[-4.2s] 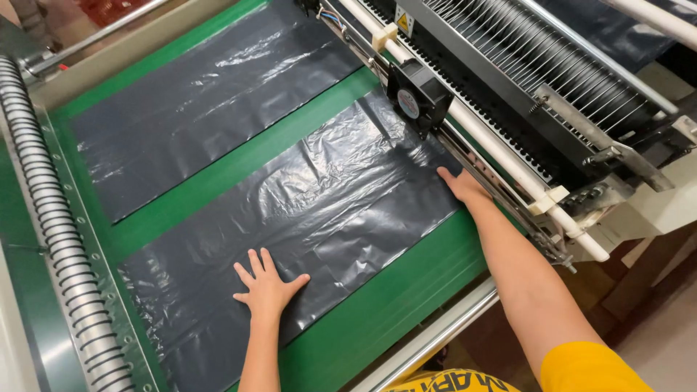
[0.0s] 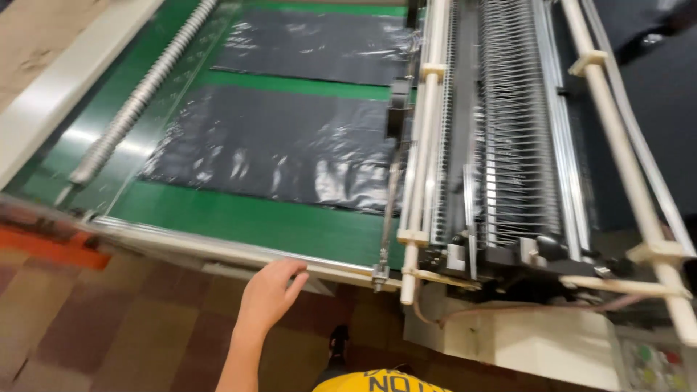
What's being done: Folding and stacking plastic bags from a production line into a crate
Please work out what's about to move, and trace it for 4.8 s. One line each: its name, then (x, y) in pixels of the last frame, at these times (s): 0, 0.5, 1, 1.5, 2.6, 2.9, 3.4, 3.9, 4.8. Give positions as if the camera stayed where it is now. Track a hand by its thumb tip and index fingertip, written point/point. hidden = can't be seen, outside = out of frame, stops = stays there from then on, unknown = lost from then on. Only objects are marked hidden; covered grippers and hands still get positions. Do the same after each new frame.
stack of black plastic bags: (278, 147) (278, 147) (278, 147) (278, 147) (284, 144) (260, 147) (227, 137) (268, 156) (273, 151)
left hand: (304, 276)/(305, 268) (364, 322)/(365, 313) (299, 296)/(306, 295) (207, 228)/(212, 220) (236, 197)/(237, 172) (229, 189)/(229, 162) (204, 151)/(200, 138) (232, 199)/(234, 178) (230, 172)/(228, 170)
right hand: outside (476, 387)/(464, 374) (359, 351)/(356, 342) (269, 232)/(274, 209) (288, 203)/(309, 175) (278, 189)/(296, 163) (241, 182)/(255, 156) (282, 209)/(303, 186) (289, 198)/(294, 188)

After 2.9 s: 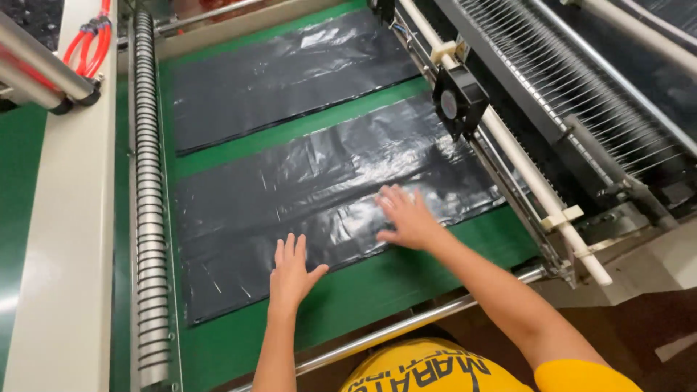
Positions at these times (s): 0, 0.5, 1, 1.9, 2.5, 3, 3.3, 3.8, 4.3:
stack of black plastic bags: (332, 207) (323, 214) (330, 212) (347, 204) (332, 206) (332, 206) (333, 207) stops
left hand: (325, 270)/(302, 240) (305, 245)/(290, 233) (310, 277)/(296, 255) (302, 250)/(299, 249) (283, 249)/(275, 243) (314, 253)/(297, 237) (316, 270)/(300, 255) (298, 256)/(288, 245) (297, 251)/(294, 249)
right hand: (377, 240)/(375, 203) (354, 254)/(355, 219) (373, 258)/(379, 222) (379, 242)/(381, 230) (384, 257)/(379, 245) (384, 246)/(385, 217) (387, 253)/(387, 228) (391, 243)/(388, 231) (392, 240)/(391, 234)

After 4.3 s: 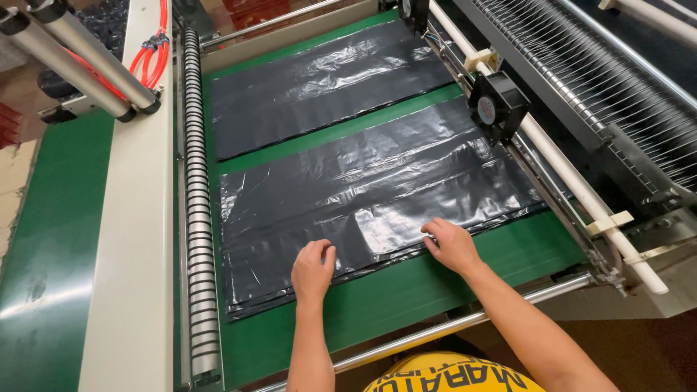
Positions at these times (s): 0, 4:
stack of black plastic bags: (376, 205) (60, 297)
left hand: (333, 248)/(330, 246) (479, 281)/(476, 287)

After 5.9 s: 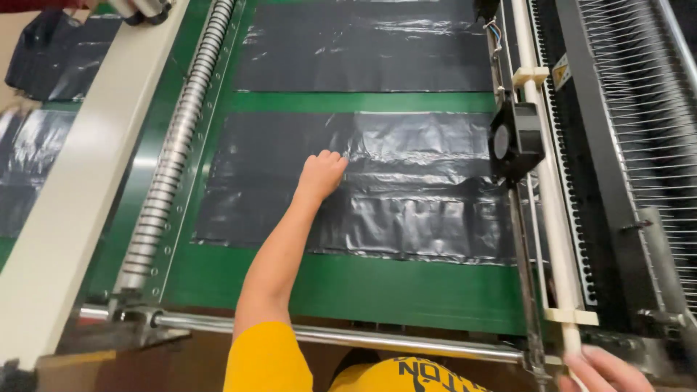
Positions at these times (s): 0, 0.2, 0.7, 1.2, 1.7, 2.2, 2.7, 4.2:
bundle of black plastic bags: (365, 46) (365, 46) (371, 52) (373, 48) (370, 58) (356, 127) (338, 181) (313, 283)
left hand: (340, 170)/(339, 169) (339, 130)/(341, 128) (359, 98)/(359, 101) (354, 94)/(354, 97) (329, 85)/(331, 88) (313, 164)/(314, 169) (281, 237)/(286, 228) (275, 301)/(276, 291)

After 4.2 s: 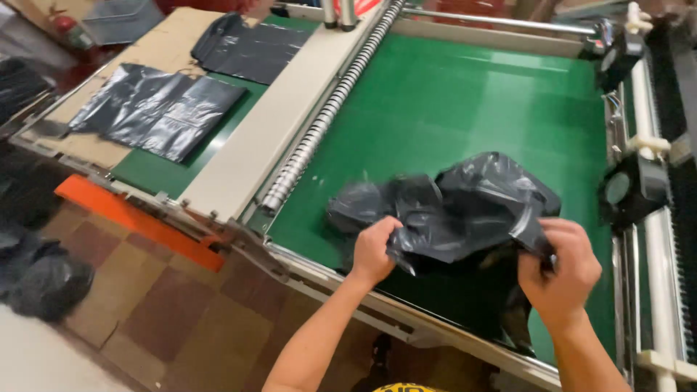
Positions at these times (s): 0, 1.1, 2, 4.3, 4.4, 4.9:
bundle of black plastic bags: (457, 218) outside outside outside outside outside
left hand: (397, 240)/(399, 233) outside outside outside outside outside
right hand: (532, 240)/(538, 239) (77, 331)/(68, 329) outside outside outside outside

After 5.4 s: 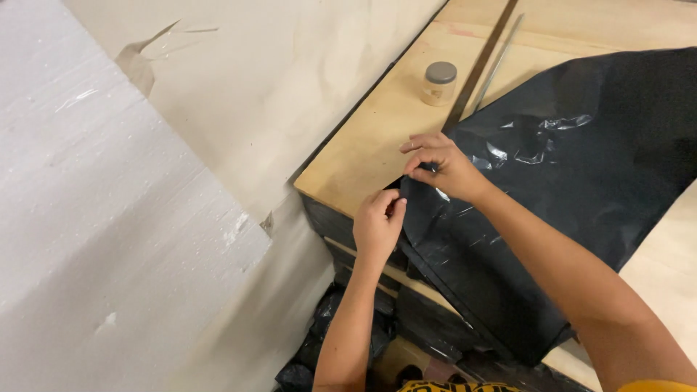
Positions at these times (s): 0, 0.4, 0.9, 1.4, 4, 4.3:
bundle of black plastic bags: (550, 191) (577, 195) (593, 189) (596, 192) (626, 126) outside
single black plastic bag: (544, 174) (591, 170) (607, 167) (605, 172) hidden outside
left hand: (402, 198)/(399, 197) (463, 208)/(453, 214) (481, 203)/(475, 200) (479, 199)/(478, 201) (601, 70)/(601, 57) outside
right hand: (408, 176)/(407, 171) (458, 198)/(459, 203) (482, 199)/(490, 201) (493, 199)/(497, 205) unknown

